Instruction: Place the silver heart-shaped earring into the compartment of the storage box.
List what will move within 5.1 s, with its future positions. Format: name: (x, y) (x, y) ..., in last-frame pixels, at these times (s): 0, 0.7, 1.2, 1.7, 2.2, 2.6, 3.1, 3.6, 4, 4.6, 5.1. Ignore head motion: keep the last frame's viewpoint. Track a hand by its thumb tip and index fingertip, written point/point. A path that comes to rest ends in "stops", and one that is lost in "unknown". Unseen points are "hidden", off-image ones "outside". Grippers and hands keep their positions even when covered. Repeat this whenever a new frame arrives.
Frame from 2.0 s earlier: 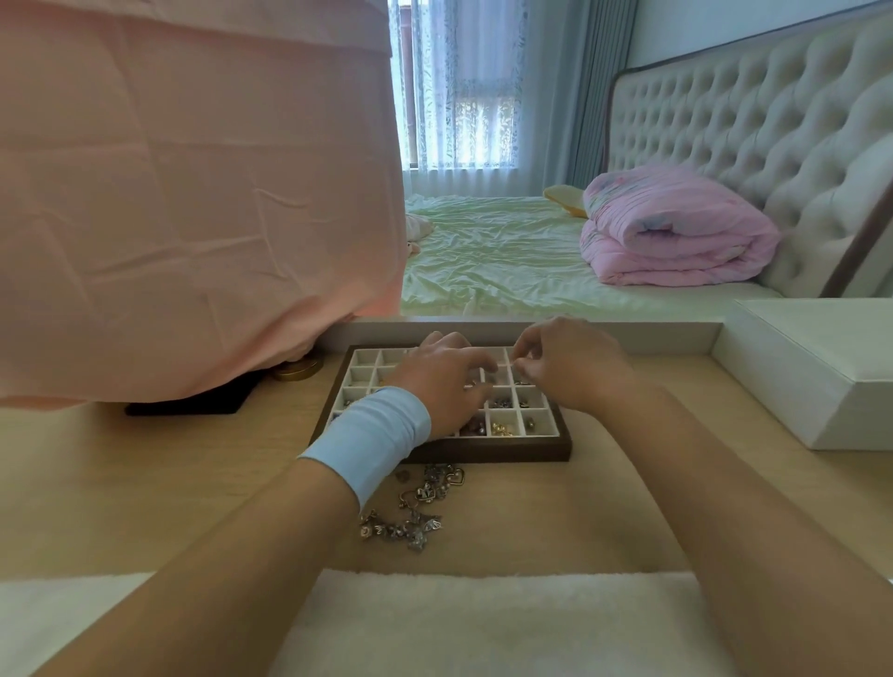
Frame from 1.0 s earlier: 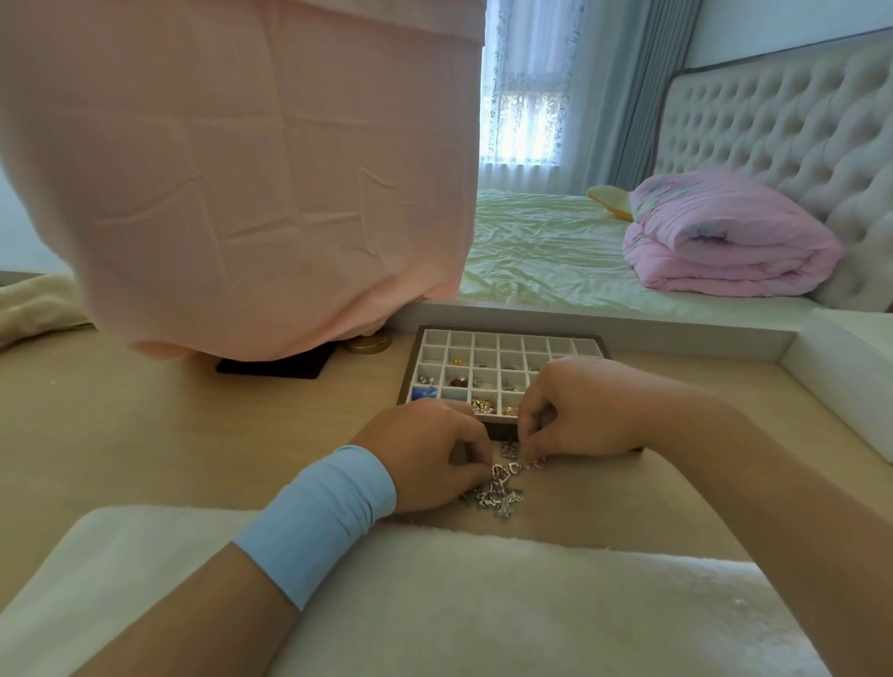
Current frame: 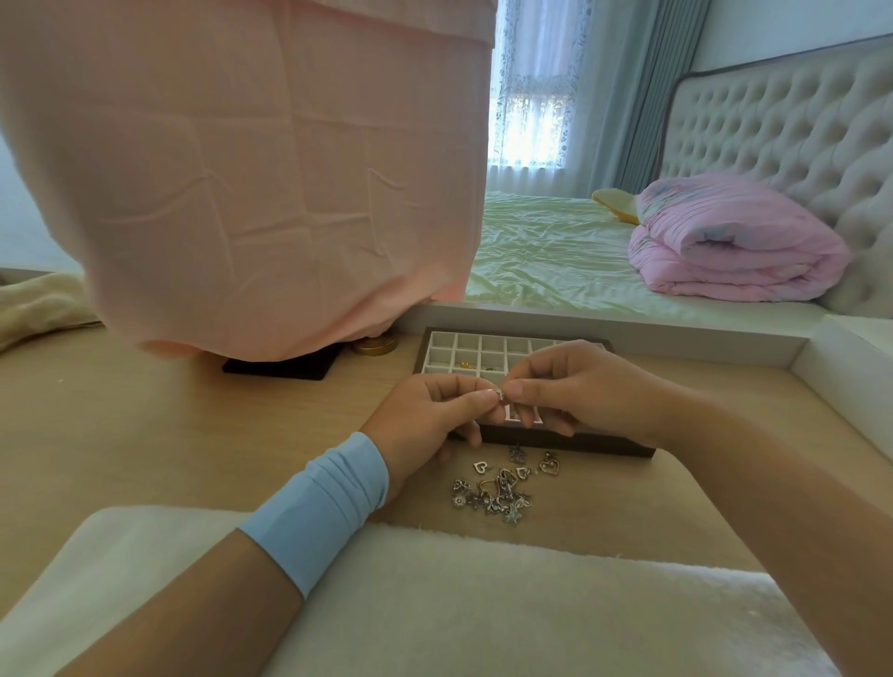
small silver earring: (501, 395) (481, 310) (452, 313) (437, 319) (441, 336) hidden hidden hidden hidden hidden hidden
left hand: (491, 390)/(502, 400) (473, 307)/(485, 318) (423, 319)/(435, 312) (424, 350)/(430, 312) (425, 348)/(436, 338) (486, 357)/(499, 352) (473, 469)/(485, 471) (498, 502)/(508, 493) (486, 484)/(491, 484) (503, 467)/(503, 448) (496, 439)/(499, 423)
right hand: (504, 388)/(507, 410) (488, 312)/(486, 315) (453, 306)/(458, 309) (445, 317)/(447, 324) (442, 327)/(446, 328) (512, 402)/(507, 407) (511, 490)/(494, 483) (522, 469)/(514, 470) (504, 511)/(491, 499) (501, 447)/(515, 466) (495, 449)/(490, 445)

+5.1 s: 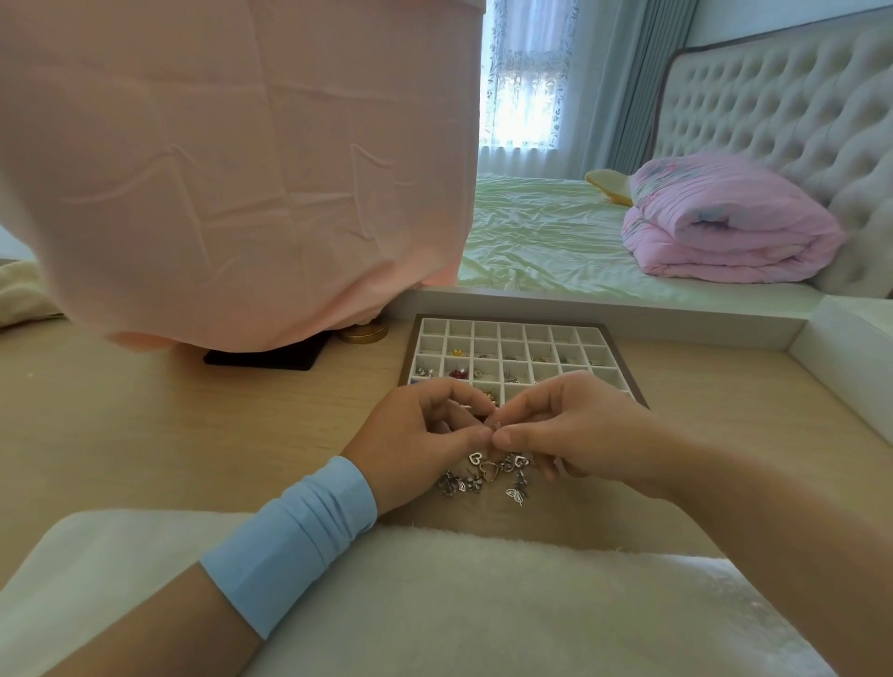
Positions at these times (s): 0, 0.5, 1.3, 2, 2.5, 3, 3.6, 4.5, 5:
silver ring-shaped earring: (491, 427) (477, 367) (427, 328) (423, 341) (426, 344) (423, 348) (417, 354) stops
silver ornate earring: (513, 445) (513, 445) (513, 445) (513, 445) (513, 445) (513, 445) (513, 441) (494, 413) (553, 334)
left hand: (491, 430)/(495, 413) (469, 367)/(474, 363) (421, 332)/(430, 329) (413, 337)/(424, 334) (420, 338)/(431, 336) (472, 349)/(471, 352) (505, 445)/(510, 433) (493, 419)/(503, 403) (474, 335)/(491, 324)
right hand: (490, 441)/(485, 437) (481, 374)/(476, 369) (428, 327)/(428, 331) (428, 328)/(438, 325) (441, 331)/(429, 348) (516, 387)/(506, 393) (514, 440)/(499, 427) (493, 408)/(494, 408) (552, 332)/(555, 343)

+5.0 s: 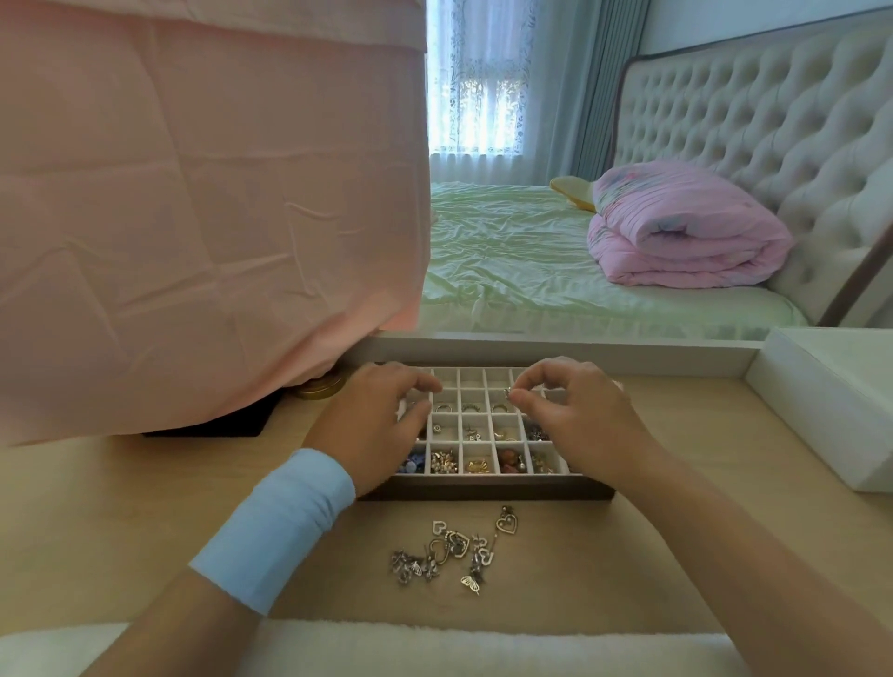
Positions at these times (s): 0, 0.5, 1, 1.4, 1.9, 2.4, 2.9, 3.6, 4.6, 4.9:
silver ornate earring: (509, 391) (508, 406) (433, 372) (392, 385) (399, 399) stops
small silver stud earring: hidden hidden hidden hidden hidden hidden (398, 571) (383, 530) (436, 453) hidden
left hand: (427, 398)/(445, 385) (420, 381)/(419, 352) (378, 381)/(405, 368) (357, 382)/(391, 370) (355, 385)/(384, 375) (415, 417)/(419, 419) (376, 545)/(380, 548) (391, 558)/(388, 525) (407, 486)/(409, 451) (404, 485)/(407, 449)
right hand: (507, 389)/(512, 401) (506, 404)/(507, 408) (432, 367)/(437, 372) (397, 385)/(401, 391) (390, 387)/(395, 387) (425, 449)/(425, 451) (397, 556)/(388, 557) (382, 520)/(380, 534) (427, 440)/(430, 445) (428, 432)/(427, 429)

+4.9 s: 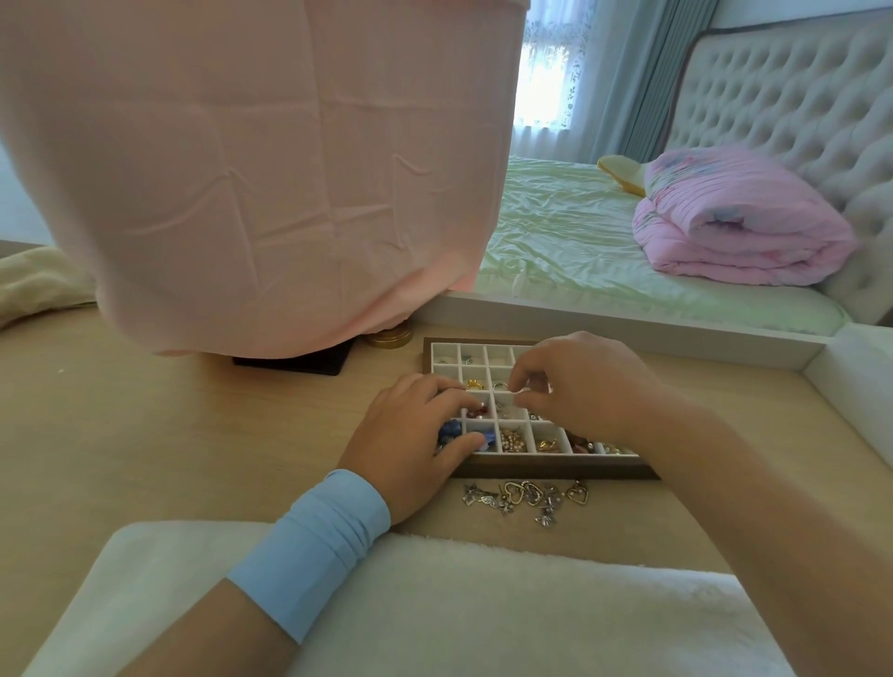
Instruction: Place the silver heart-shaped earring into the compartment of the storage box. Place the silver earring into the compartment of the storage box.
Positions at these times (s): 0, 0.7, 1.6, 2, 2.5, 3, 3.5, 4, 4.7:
silver charm earring: hidden (465, 480) (478, 416) (477, 391) (504, 333) (471, 349) (470, 356) stops
left hand: (486, 431)/(485, 400) (463, 487)/(468, 474) (466, 422)/(473, 413) (470, 392)/(484, 394) (451, 337)/(468, 320) (446, 341)/(468, 322) (446, 341)/(468, 326) (486, 372)/(488, 369) (456, 476)/(463, 467)
right hand: (508, 386)/(504, 384) (460, 469)/(459, 474) (484, 413)/(485, 444) (482, 389)/(481, 389) (502, 327)/(505, 333) (470, 346)/(475, 352) (472, 344)/(473, 345) (484, 422)/(478, 425) (455, 476)/(441, 475)

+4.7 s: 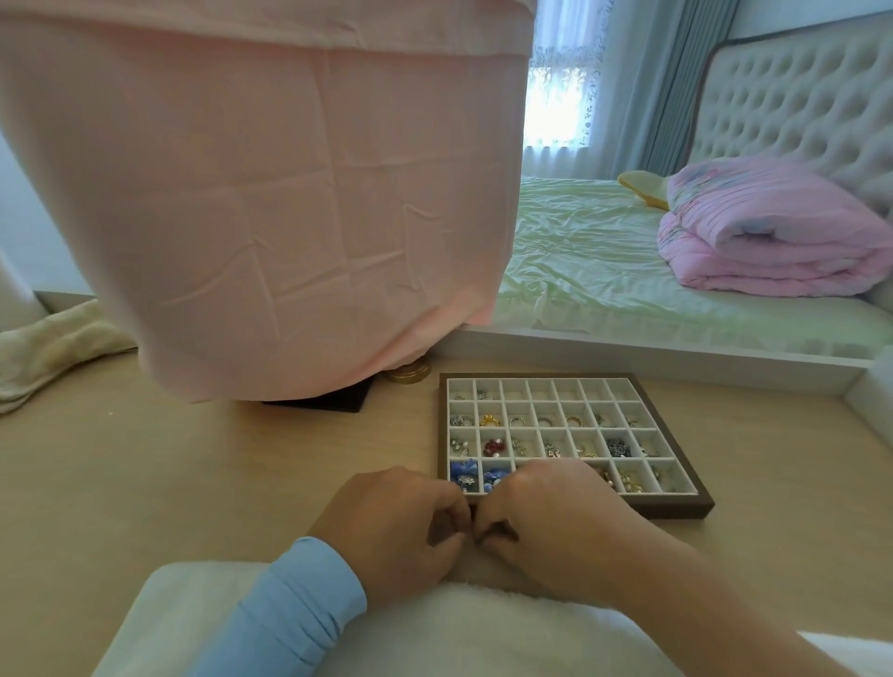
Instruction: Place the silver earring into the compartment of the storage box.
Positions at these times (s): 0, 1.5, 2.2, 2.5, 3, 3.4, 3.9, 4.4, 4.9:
small square silver earring: (473, 535) (473, 370) (458, 387) (460, 391) (460, 391) (460, 391) (460, 391) (460, 391) hidden
heart-shaped dangle earring: (538, 533) (538, 533) (538, 533) (538, 533) (538, 533) (534, 531) (530, 488) (523, 461) (522, 400)
left hand: (469, 519)/(478, 508) (467, 394)/(468, 392) (448, 405)/(452, 366) (449, 401)/(448, 361) (516, 493)/(521, 423) (514, 484)/(521, 452) (538, 497)/(543, 479) (520, 452)/(522, 448) (508, 373)/(515, 388)
right hand: (470, 518)/(457, 515) (474, 359)/(475, 368) (460, 373)/(463, 382) (469, 366)/(470, 368) (537, 474)/(527, 473) (517, 529)/(508, 515) (536, 481)/(530, 484) (529, 481)/(522, 462) (536, 411)/(535, 398)

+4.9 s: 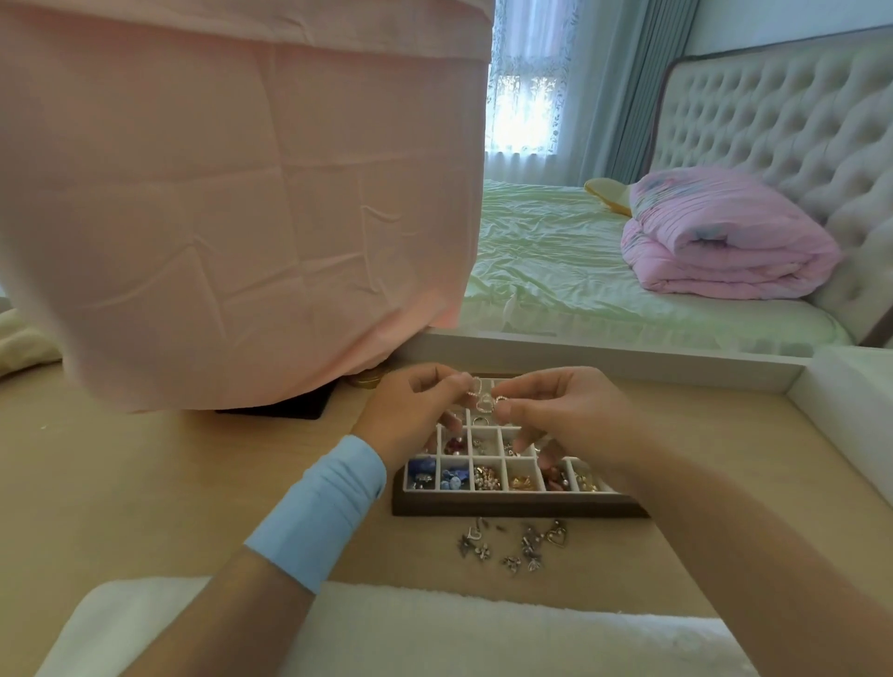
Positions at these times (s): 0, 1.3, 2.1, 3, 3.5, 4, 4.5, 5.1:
left hand: (467, 375)/(474, 390) (474, 388)/(483, 376) (464, 386)/(476, 372) (464, 389)/(474, 368) (466, 388)/(476, 370) (471, 386)/(479, 370) (539, 500)/(540, 494) (543, 533)/(549, 509)
right hand: (495, 413)/(494, 400) (482, 375)/(483, 384) (489, 379)/(471, 391) (486, 375)/(464, 377) (487, 378)/(468, 392) (503, 365)/(484, 371) (554, 514)/(531, 502) (553, 536)/(557, 532)

